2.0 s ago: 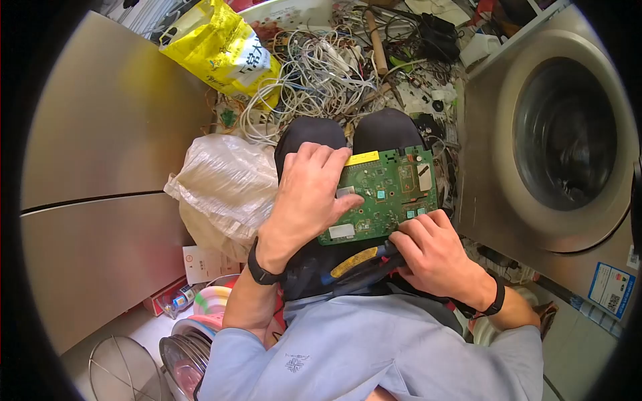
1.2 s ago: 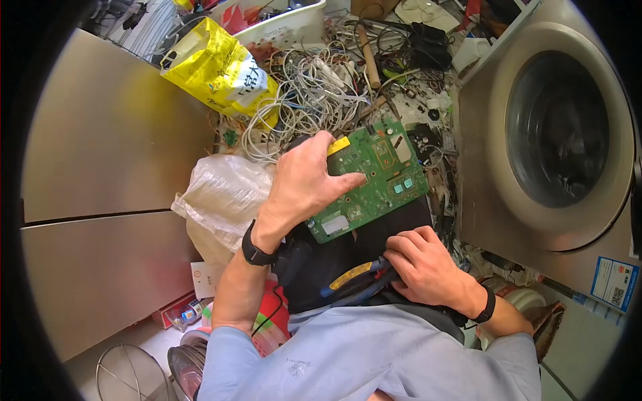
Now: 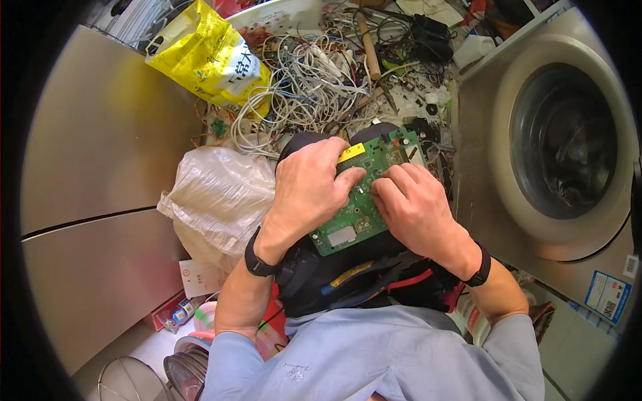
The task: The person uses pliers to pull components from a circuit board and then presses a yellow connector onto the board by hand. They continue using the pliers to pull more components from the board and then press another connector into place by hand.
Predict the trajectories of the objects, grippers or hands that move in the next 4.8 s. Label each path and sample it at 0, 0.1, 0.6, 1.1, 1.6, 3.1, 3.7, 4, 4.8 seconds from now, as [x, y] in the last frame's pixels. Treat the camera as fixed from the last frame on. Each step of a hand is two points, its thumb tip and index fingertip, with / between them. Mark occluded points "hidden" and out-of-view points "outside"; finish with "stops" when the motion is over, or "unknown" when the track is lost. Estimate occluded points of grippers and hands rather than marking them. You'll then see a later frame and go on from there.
left hand: [359, 171]/[345, 152] [357, 171]/[343, 152] [357, 173]/[346, 151] [357, 173]/[344, 153] [355, 174]/[342, 153] [365, 159]/[348, 157] [373, 166]/[344, 157] [372, 166]/[343, 156] [365, 182]/[346, 154]
right hand: [384, 197]/[387, 194] [387, 200]/[388, 196] [389, 220]/[380, 208] [388, 210]/[378, 190] [378, 283]/[381, 275] [412, 228]/[424, 194] [414, 219]/[430, 183] [413, 222]/[431, 184] [418, 212]/[425, 192]

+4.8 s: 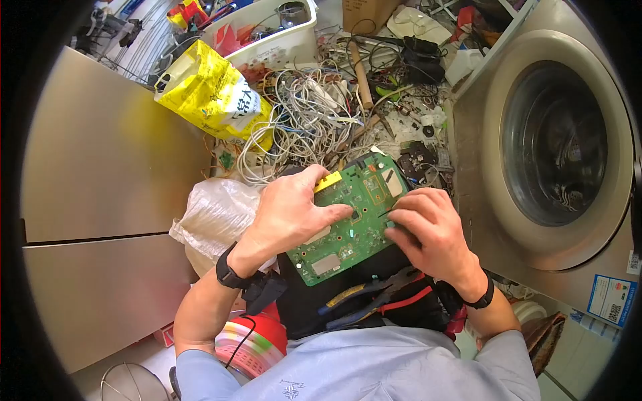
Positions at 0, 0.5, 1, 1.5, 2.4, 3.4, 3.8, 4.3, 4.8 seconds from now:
left hand: [342, 210]/[326, 185] [339, 205]/[327, 185] [340, 200]/[328, 185] [340, 203]/[327, 188] [342, 204]/[326, 190] [345, 196]/[329, 186] [346, 193]/[332, 187] stops
right hand: [393, 234]/[395, 216] [387, 196]/[395, 171] [389, 191]/[383, 170] [385, 183]/[383, 172] [400, 176]/[399, 162] [395, 183]/[401, 165] [398, 181]/[403, 167] [399, 181]/[405, 165] [392, 178]/[395, 171]

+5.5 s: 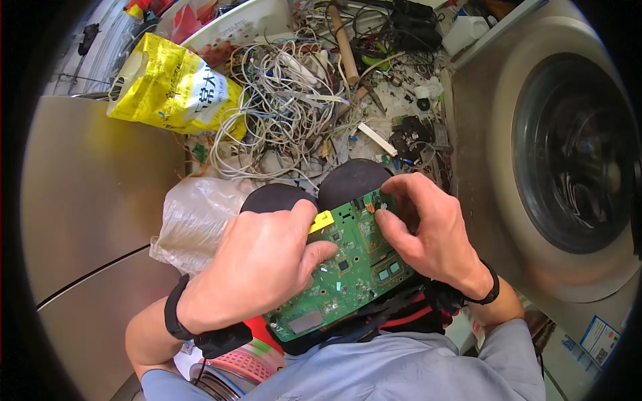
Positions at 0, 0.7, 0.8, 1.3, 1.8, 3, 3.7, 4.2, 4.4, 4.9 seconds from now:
green circuit board: [336, 267] [329, 266] [328, 265] [330, 274] [329, 279] [333, 280] [333, 278] [331, 280] [333, 279] [333, 270]
left hand: [325, 252]/[304, 227] [323, 258]/[298, 230] [323, 257]/[298, 228] [324, 265]/[296, 244] [324, 268]/[292, 250] [330, 266]/[297, 248] [333, 264]/[300, 246] [331, 257]/[298, 237] [333, 256]/[301, 236] [330, 250]/[298, 234]
right hand: [383, 214]/[391, 191] [373, 213]/[382, 190] [372, 212]/[380, 190] [365, 218]/[385, 214] [366, 220]/[378, 225] [378, 215]/[386, 209] [375, 214]/[391, 202] [384, 224]/[376, 205] [388, 229]/[377, 210] [400, 238]/[415, 210]

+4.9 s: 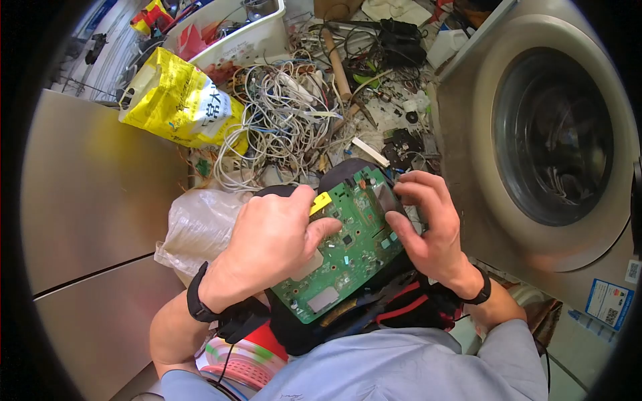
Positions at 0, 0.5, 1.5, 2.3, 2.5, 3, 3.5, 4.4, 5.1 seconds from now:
green circuit board: [335, 247] [388, 268] [379, 293] [367, 293] [367, 295] [289, 239] [302, 247] [305, 251] [267, 255]
red-handled long-nose pliers: [397, 305] [397, 305] [397, 305] [397, 305] [397, 305] [397, 305] [389, 310] [435, 311] [324, 253]
left hand: [331, 230]/[303, 216] [348, 245]/[338, 235] [316, 234]/[335, 237] [310, 230]/[332, 237] [313, 229]/[335, 236] [222, 211]/[234, 201] [251, 233]/[253, 213] [268, 244]/[271, 221] [244, 241]/[244, 225]
right hand: [392, 216]/[402, 189] [408, 196]/[394, 188] [385, 215]/[366, 208] [396, 188]/[365, 210] [396, 190]/[366, 211] [397, 281]/[395, 266] [403, 326]/[393, 311] [451, 328]/[446, 317] [320, 278]/[320, 275]

